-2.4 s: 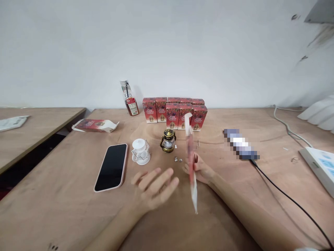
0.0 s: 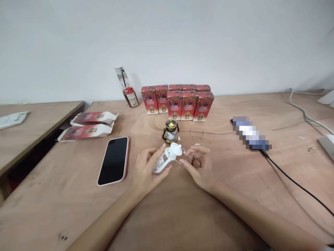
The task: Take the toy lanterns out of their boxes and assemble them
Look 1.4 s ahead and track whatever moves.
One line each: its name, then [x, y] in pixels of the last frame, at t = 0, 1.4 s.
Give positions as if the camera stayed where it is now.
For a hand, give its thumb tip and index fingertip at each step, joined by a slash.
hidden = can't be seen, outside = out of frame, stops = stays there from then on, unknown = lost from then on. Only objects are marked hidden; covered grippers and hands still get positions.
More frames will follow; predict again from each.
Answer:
white toy lantern: [166, 159] [162, 149]
wire lantern handle: [181, 159] [206, 133]
left hand: [168, 164]/[166, 146] [155, 155]/[154, 149]
right hand: [181, 160]/[189, 150] [210, 131]/[206, 135]

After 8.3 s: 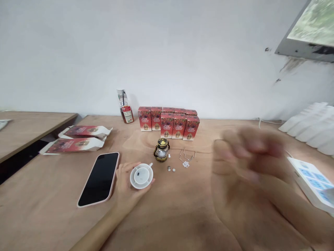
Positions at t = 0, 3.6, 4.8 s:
right hand: [231, 183]/[259, 166] [193, 150]/[197, 154] [193, 154]/[189, 148]

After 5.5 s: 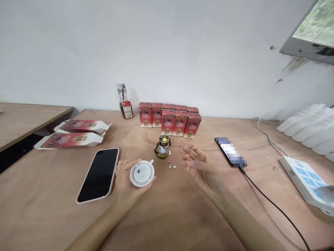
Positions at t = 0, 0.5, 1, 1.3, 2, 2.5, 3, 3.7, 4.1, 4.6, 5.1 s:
white toy lantern: [142, 173] [143, 173] [142, 173] [143, 174] [146, 179] [147, 174] [147, 171] [148, 175] [149, 177] [149, 173] [150, 173]
small white battery cover: [144, 175] [144, 175] [144, 175] [144, 176] [149, 180] [151, 176] [151, 173] [156, 178] [157, 179] [177, 164] [186, 160]
left hand: [151, 174]/[141, 162] [151, 174]/[141, 162] [151, 174]/[141, 162] [151, 174]/[141, 162] [154, 180]/[150, 167] [152, 175]/[150, 164] [150, 172]/[151, 161] [156, 178]/[157, 168] [154, 178]/[158, 172] [154, 176]/[155, 167] [155, 175]/[158, 165]
right hand: [189, 165]/[194, 150] [200, 201]/[205, 163] [200, 204]/[207, 165] [200, 207]/[207, 166] [163, 190]/[159, 195] [160, 176]/[161, 184] [176, 154]/[174, 155] [160, 180]/[157, 180] [161, 182]/[159, 190] [182, 169]/[178, 171] [165, 174]/[164, 173]

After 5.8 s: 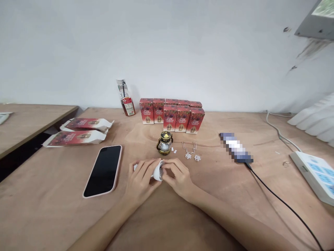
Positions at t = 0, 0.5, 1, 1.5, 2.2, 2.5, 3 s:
white toy lantern: [152, 170] [152, 169] [153, 169] [154, 170] [152, 169] [151, 166] [134, 148]
left hand: [158, 172]/[161, 162] [157, 171]/[160, 161] [158, 171]/[161, 162] [159, 172]/[161, 162] [158, 171]/[159, 161] [158, 168]/[161, 158] [149, 154]/[153, 152]
right hand: [165, 169]/[161, 170] [164, 170]/[160, 171] [164, 171]/[160, 169] [166, 170]/[161, 170] [169, 167]/[167, 167] [165, 165]/[163, 168] [178, 157]/[172, 161]

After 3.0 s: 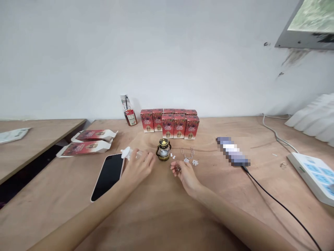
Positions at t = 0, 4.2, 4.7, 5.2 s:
white toy lantern: [136, 155] [149, 150] stops
red lantern box: [168, 126] [154, 173] [154, 178] [146, 178]
right hand: [176, 162]/[171, 166] [169, 176]/[172, 160] [175, 171]/[169, 165] [172, 174]/[168, 162]

